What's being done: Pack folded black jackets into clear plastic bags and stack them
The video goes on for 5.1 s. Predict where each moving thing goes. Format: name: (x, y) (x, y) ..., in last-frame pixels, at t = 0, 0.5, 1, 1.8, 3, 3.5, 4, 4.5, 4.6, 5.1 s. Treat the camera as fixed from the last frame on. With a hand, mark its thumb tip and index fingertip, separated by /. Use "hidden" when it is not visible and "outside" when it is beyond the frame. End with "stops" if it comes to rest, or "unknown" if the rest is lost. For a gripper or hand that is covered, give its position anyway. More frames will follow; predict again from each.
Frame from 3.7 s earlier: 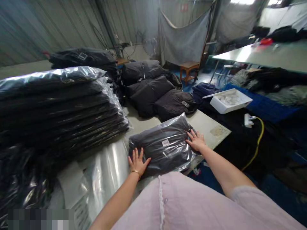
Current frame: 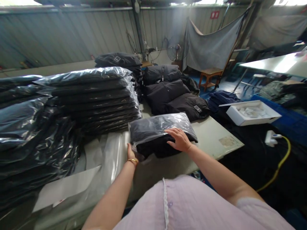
left hand: (132, 140)/(142, 141) (138, 154)/(136, 155) (137, 157)/(123, 152) (160, 173)/(163, 161) (157, 180)/(156, 166) (150, 128)/(155, 122) (150, 136)/(154, 133) (155, 150)/(156, 151) (156, 151)/(157, 153) (158, 155)/(157, 152)
right hand: (171, 140)/(166, 131) (190, 141)/(196, 138) (193, 140)/(194, 134) (166, 148)/(161, 143) (168, 149)/(160, 144) (167, 149)/(159, 144) (166, 149)/(159, 144) (168, 150)/(160, 145) (168, 150)/(160, 145) (183, 148)/(188, 139)

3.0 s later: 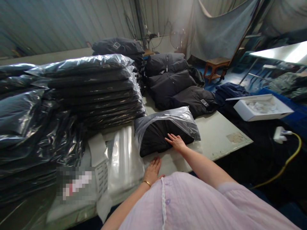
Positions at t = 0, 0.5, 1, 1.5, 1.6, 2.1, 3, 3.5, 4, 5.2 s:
left hand: (163, 175)/(161, 161) (157, 124)/(162, 117) (156, 132)/(160, 129) (161, 146)/(162, 147) (162, 147)/(162, 149) (164, 151)/(163, 148) (166, 152)/(173, 147) (172, 154)/(173, 149) (170, 153)/(173, 151) (171, 149)/(171, 151)
right hand: (174, 145)/(165, 139) (173, 145)/(164, 139) (172, 145)/(165, 139) (173, 146)/(165, 140) (173, 146)/(166, 140) (190, 144)/(195, 134) (184, 156)/(185, 157) (182, 149)/(182, 149) (186, 151)/(180, 149) (207, 141)/(208, 145)

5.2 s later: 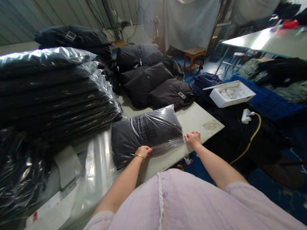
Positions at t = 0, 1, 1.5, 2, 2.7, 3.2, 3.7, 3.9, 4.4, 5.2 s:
left hand: (152, 150)/(152, 152) (156, 159)/(152, 154) (158, 167)/(156, 147) (159, 168)/(156, 147) (159, 167)/(156, 147) (159, 167)/(156, 147) (158, 167)/(155, 147) (158, 166)/(156, 147) (157, 161)/(156, 149) (153, 153)/(154, 154)
right hand: (185, 135)/(187, 139) (181, 152)/(181, 151) (181, 153)/(181, 153) (182, 158)/(181, 159) (198, 156)/(198, 156) (191, 148)/(185, 144) (188, 147)/(183, 145) (188, 146)/(183, 146) (194, 145)/(190, 146) (191, 142)/(191, 145)

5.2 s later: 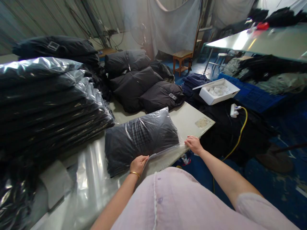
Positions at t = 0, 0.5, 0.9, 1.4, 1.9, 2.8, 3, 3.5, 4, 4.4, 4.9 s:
black jacket in clear plastic bag: (141, 141) (143, 141) (143, 141) (143, 141) (142, 141) (143, 142) (143, 143) (142, 144) (141, 145) (141, 145) (139, 147)
left hand: (149, 158)/(150, 158) (150, 155)/(150, 159) (150, 154)/(150, 160) (151, 156)/(151, 161) (151, 156)/(150, 161) (151, 156)/(151, 161) (151, 161)/(152, 162) (120, 184)/(125, 178) (116, 181)/(118, 181) stops
right hand: (185, 141)/(185, 144) (186, 139)/(187, 141) (185, 139)/(186, 140) (187, 138)/(191, 138) (164, 161)/(159, 153) (167, 158)/(165, 147) (163, 162)/(160, 151) (164, 162)/(161, 151) (166, 159)/(166, 149) (168, 155)/(170, 147) (154, 153)/(154, 153)

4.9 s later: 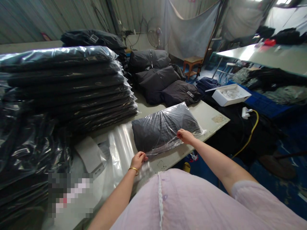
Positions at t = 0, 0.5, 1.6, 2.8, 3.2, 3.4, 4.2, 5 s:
thin adhesive backing strip: (170, 131) (171, 131) (172, 131) (168, 130) (165, 123) (163, 126) (163, 126) (160, 130)
left hand: (146, 154)/(145, 156) (145, 154)/(145, 157) (145, 152)/(145, 154) (145, 152)/(145, 155) (145, 153)/(145, 155) (144, 153)/(145, 155) (147, 154)/(145, 155) (158, 147)/(155, 147)
right hand: (177, 136)/(178, 136) (183, 134)/(181, 133) (180, 142)/(177, 136) (173, 131)/(172, 132) (170, 123)/(168, 120) (166, 152)/(160, 143) (164, 156)/(161, 146) unknown

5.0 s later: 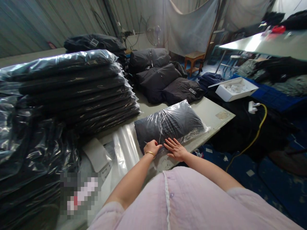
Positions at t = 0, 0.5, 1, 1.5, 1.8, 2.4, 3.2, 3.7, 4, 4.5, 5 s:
black jacket in clear plastic bag: (169, 128) (170, 128) (169, 127) (168, 126) (168, 127) (167, 127) (169, 127) (168, 121) (169, 112) (172, 120) (167, 117)
thin adhesive backing strip: (162, 129) (140, 136) hidden hidden hidden hidden hidden hidden hidden hidden hidden
left hand: (161, 145)/(158, 146) (130, 142)/(130, 143) (123, 146)/(115, 139) (159, 152)/(158, 142) (151, 154)/(146, 144) (151, 155)/(146, 144) (149, 150)/(148, 144) unknown

